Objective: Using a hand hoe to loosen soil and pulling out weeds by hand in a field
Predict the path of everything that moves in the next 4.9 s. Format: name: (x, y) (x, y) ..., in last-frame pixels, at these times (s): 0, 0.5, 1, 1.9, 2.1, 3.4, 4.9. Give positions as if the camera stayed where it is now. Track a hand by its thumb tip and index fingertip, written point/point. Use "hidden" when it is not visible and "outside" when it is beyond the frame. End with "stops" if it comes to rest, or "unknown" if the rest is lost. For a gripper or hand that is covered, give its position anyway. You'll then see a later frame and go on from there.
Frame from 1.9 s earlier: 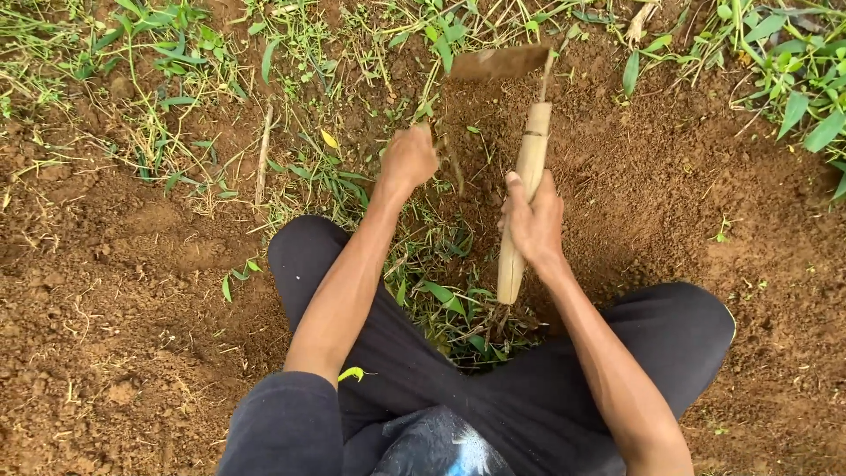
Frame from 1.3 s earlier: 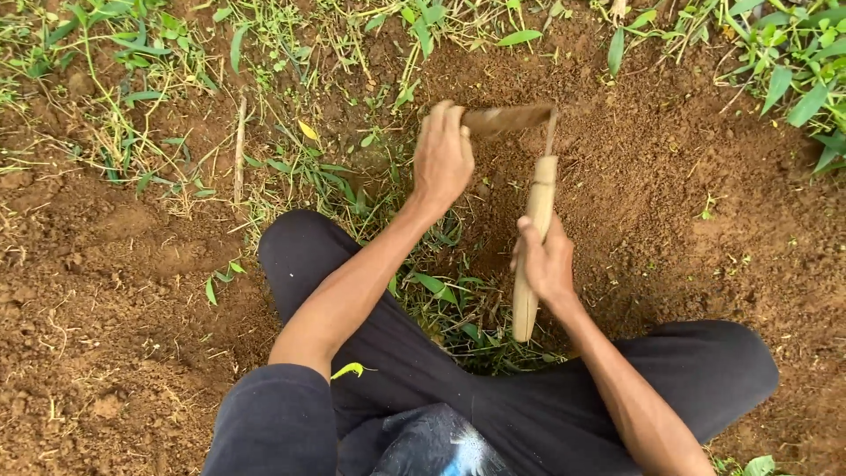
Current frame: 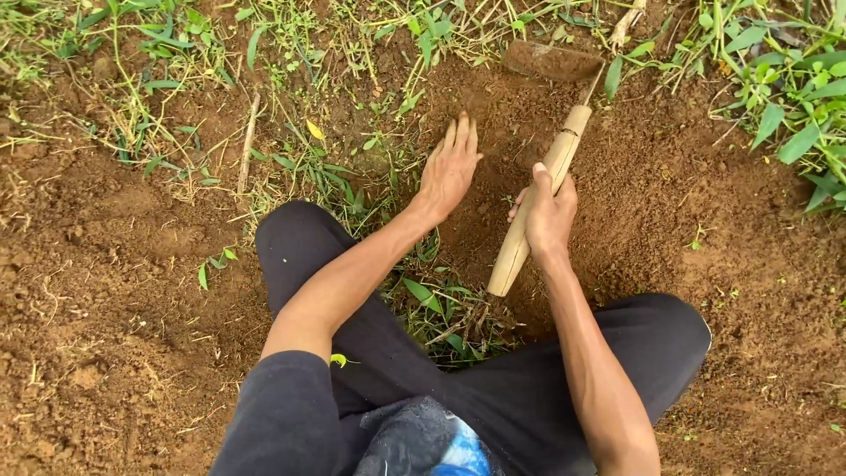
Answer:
hand hoe with wooden handle: (562, 149) (554, 151) (564, 143) (570, 152) (573, 152) (531, 154) (520, 109)
left hand: (478, 151)/(471, 120) (465, 123)/(459, 124) (461, 104)/(463, 103) (493, 93)/(486, 76) (489, 91)/(488, 86) (467, 99)/(466, 103) (418, 95)/(407, 81)
right hand: (541, 169)/(537, 175) (535, 175)/(534, 181) (540, 168)/(538, 168) (548, 172)/(543, 178) (552, 172)/(544, 179) (516, 181)/(518, 186) (499, 137)/(503, 145)

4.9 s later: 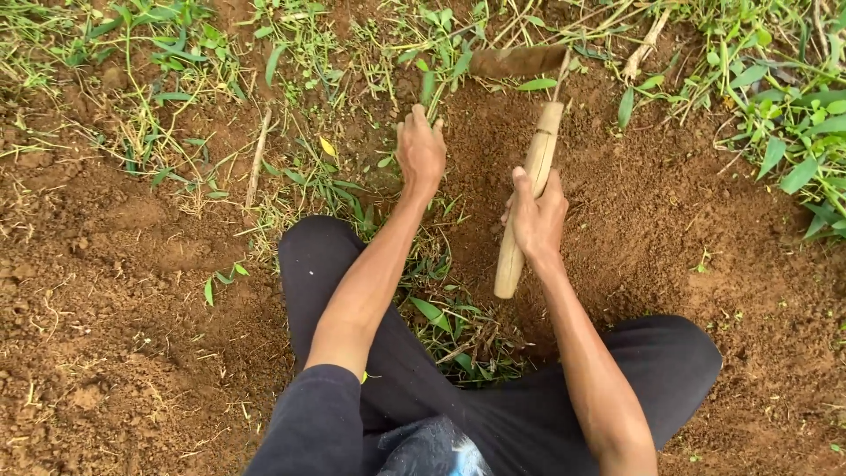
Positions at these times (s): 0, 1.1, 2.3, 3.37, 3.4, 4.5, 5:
hand hoe with wooden handle: (542, 145) (591, 171) (587, 112) (568, 103) (575, 101) (578, 108) (502, 133)
left hand: (436, 125)/(425, 110) (479, 71)/(486, 56) (488, 66)/(491, 52) (448, 132)/(435, 121) (449, 130)/(439, 120) (456, 112)/(442, 107) (457, 84)/(477, 53)
right hand: (522, 171)/(523, 178) (566, 194)/(559, 197) (555, 132)/(555, 135) (532, 123)/(537, 117) (538, 118)/(544, 110) (531, 121)/(544, 118) (483, 160)/(489, 167)

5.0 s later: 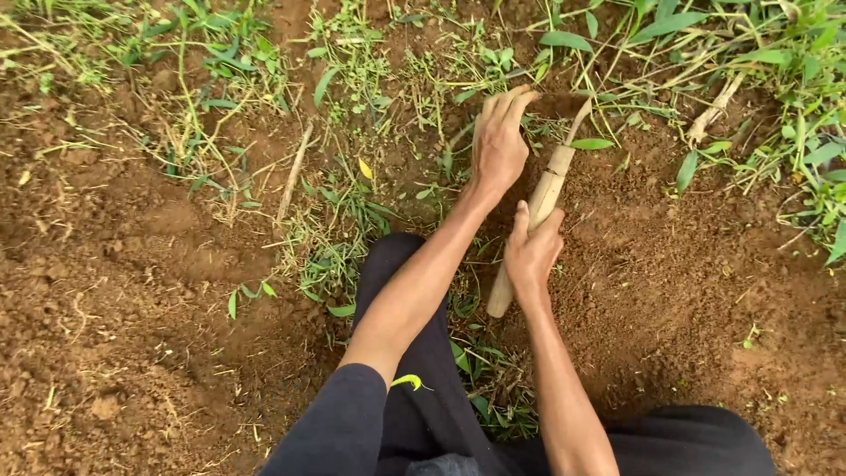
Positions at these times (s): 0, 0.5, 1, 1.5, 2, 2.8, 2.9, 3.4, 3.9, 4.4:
hand hoe with wooden handle: (550, 181) (583, 155) (622, 190) (616, 195) (614, 203) (561, 206) (581, 210) (563, 197) (555, 198) (566, 195)
weed stem with long pointed leaves: (568, 46) (568, 46) (568, 46) (543, 53) (503, 54) (397, 88) (409, 69) (474, 60) (470, 53) (461, 51)
creeping weed stem with green leaves: hidden hidden hidden hidden hidden (540, 49) (540, 49) (543, 66) (553, 67) (547, 65)
left hand: (507, 123)/(533, 95) (513, 121)/(526, 106) (535, 133)/(532, 106) (525, 95)/(515, 92) (484, 100)/(491, 113) (504, 129)/(486, 133) (506, 133)/(489, 137) (492, 144)/(496, 154) stops
right hand: (526, 206)/(532, 214) (560, 180)/(561, 187) (595, 206)/(588, 208) (589, 208)/(587, 208) (587, 215)/(583, 219) (538, 224)/(539, 226) (557, 225)/(556, 227) (539, 215)/(542, 219) (529, 209)/(532, 214) (540, 216)/(529, 220)

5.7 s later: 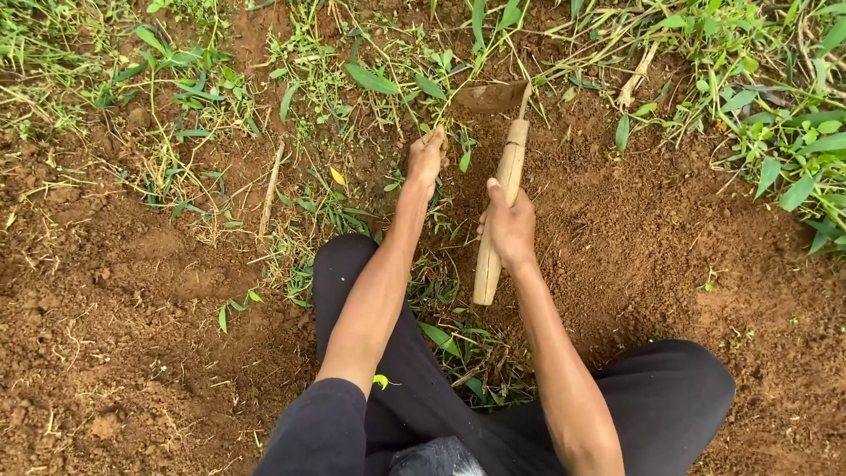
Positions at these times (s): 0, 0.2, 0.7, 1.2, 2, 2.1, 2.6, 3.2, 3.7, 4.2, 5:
hand hoe with wooden handle: (512, 159) (562, 146) (518, 156) (503, 170) (513, 166) (493, 175) (534, 162) (519, 166) (514, 173) (506, 154) (496, 195)
weed stem with long pointed leaves: (379, 78) (376, 78) (367, 86) (363, 94) (370, 103) (367, 101) (360, 88) (354, 98) (348, 103) (348, 111) (291, 132)
creeping weed stem with green leaves: (475, 66) (472, 68) (468, 65) (467, 66) (474, 69) (472, 67) (461, 75) (465, 69) (459, 73) (446, 68) (460, 120)
left hand: (440, 123)/(450, 149) (440, 123)/(449, 144) (436, 121)/(446, 140) (433, 126)/(440, 144) (437, 132)/(447, 153) (435, 132)/(445, 151) (426, 137)/(438, 149) (420, 146)/(432, 161) (412, 152)/(426, 158) (415, 163)/(426, 177) (378, 171)/(330, 146)
right hand: (495, 185)/(492, 193) (527, 165)/(519, 168) (497, 182)/(496, 187) (489, 193)/(483, 202) (493, 185)/(485, 194) (477, 195)/(474, 207) (509, 181)/(501, 183) (491, 187)/(485, 190) (486, 193)/(477, 196) (481, 176)/(475, 183) (477, 217)/(470, 226)

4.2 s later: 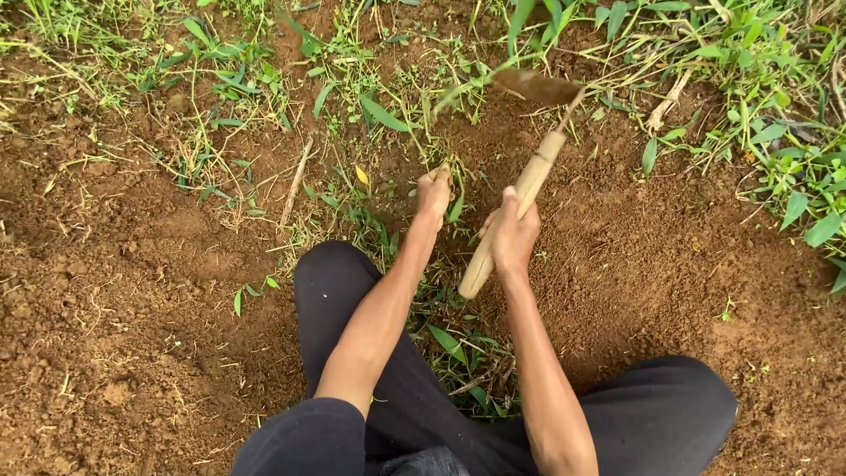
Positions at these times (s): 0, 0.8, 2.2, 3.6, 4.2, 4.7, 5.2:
hand hoe with wooden handle: (537, 169) (523, 209) (505, 258) (539, 265) (506, 263) (502, 268) (484, 277)
weed stem with long pointed leaves: (385, 114) (327, 130) (335, 144) stops
creeping weed stem with green leaves: (486, 79) (496, 135) stops
left hand: (444, 169)/(453, 184) (407, 174)/(363, 146) (473, 207)/(469, 201) (468, 201)/(469, 204) (471, 192)/(474, 204) (456, 197)/(460, 197) (418, 207)/(431, 215)
right hand: (510, 188)/(502, 194) (502, 229)/(493, 237) (489, 278)/(482, 283) (514, 275)/(504, 281) (500, 258)/(488, 267) (496, 265)/(486, 276) (477, 276)/(470, 287)

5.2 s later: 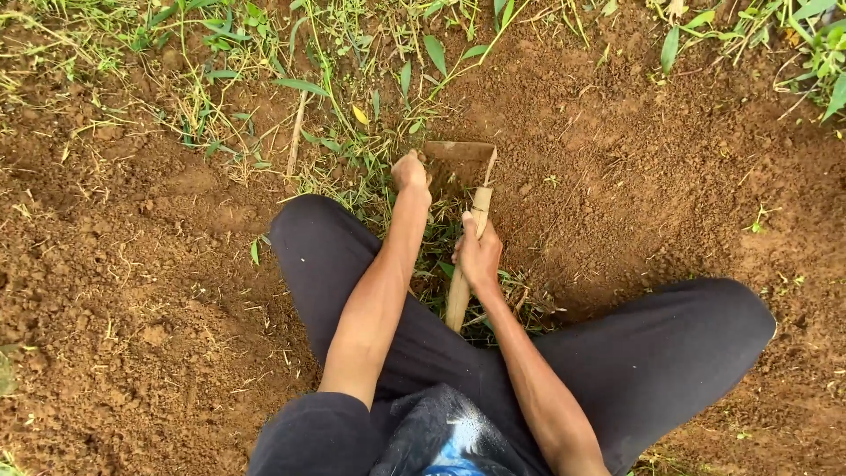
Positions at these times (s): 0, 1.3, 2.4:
hand hoe with wooden handle: (476, 218) (502, 224) (492, 177)
creeping weed stem with green leaves: (471, 65) (489, 107) (465, 107)
left hand: (408, 152)/(423, 158) (446, 134)/(443, 127) (427, 134)/(419, 127)
right hand: (468, 218)/(463, 230) (494, 222)/(489, 229) (485, 177)/(475, 188)

